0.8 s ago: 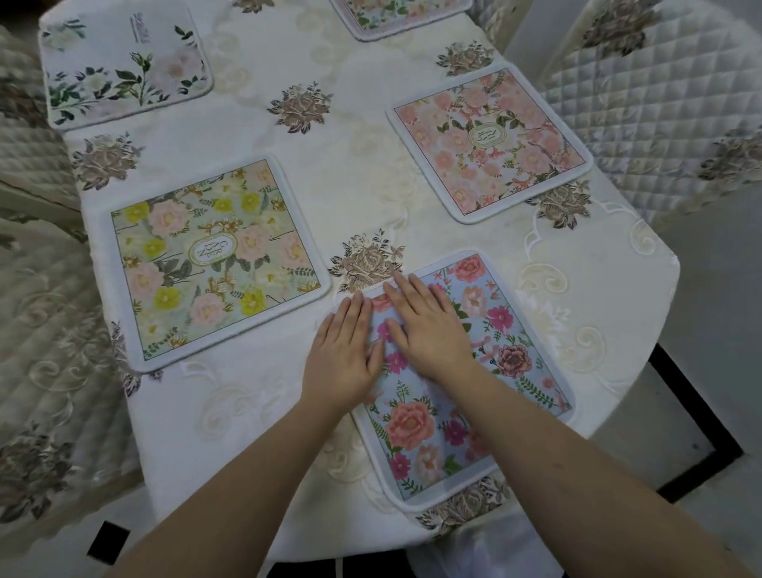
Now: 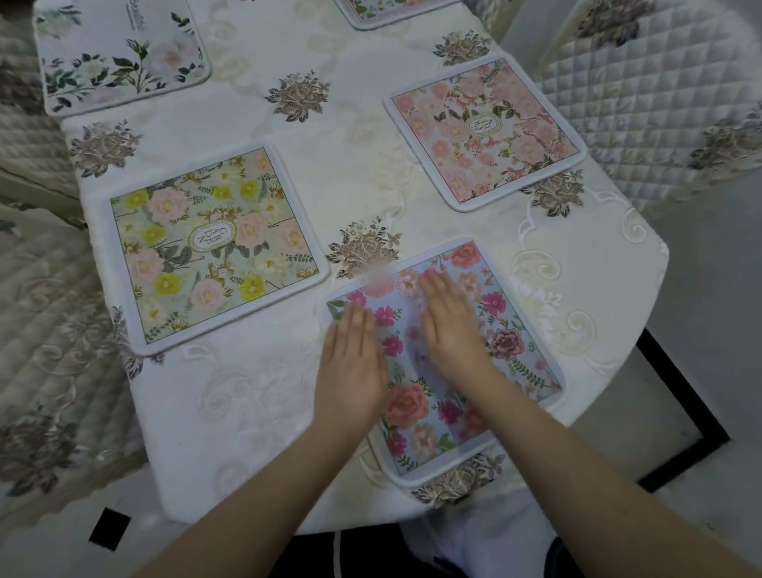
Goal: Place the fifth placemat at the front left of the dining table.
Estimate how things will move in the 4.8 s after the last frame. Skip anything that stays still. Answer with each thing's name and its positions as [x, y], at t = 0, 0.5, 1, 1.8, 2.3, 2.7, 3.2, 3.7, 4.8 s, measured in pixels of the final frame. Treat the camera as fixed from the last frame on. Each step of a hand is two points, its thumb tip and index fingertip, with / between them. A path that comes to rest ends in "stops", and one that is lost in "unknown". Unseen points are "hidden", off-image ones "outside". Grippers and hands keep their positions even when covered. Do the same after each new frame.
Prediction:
left hand: [376, 349]/[365, 310] [404, 390]/[389, 345] [376, 376]/[358, 332] [414, 434]/[400, 375] [369, 383]/[362, 334] [395, 348]/[395, 315] [355, 328]/[350, 286] [338, 363]/[356, 299] [357, 379]/[365, 311]
right hand: [425, 308]/[423, 275] [448, 341]/[452, 304] [498, 328]/[508, 297] [493, 372]/[510, 334] [530, 360]/[549, 330] [437, 358]/[455, 326] [455, 425]/[488, 398] [429, 440]/[475, 422] [435, 446]/[481, 434]

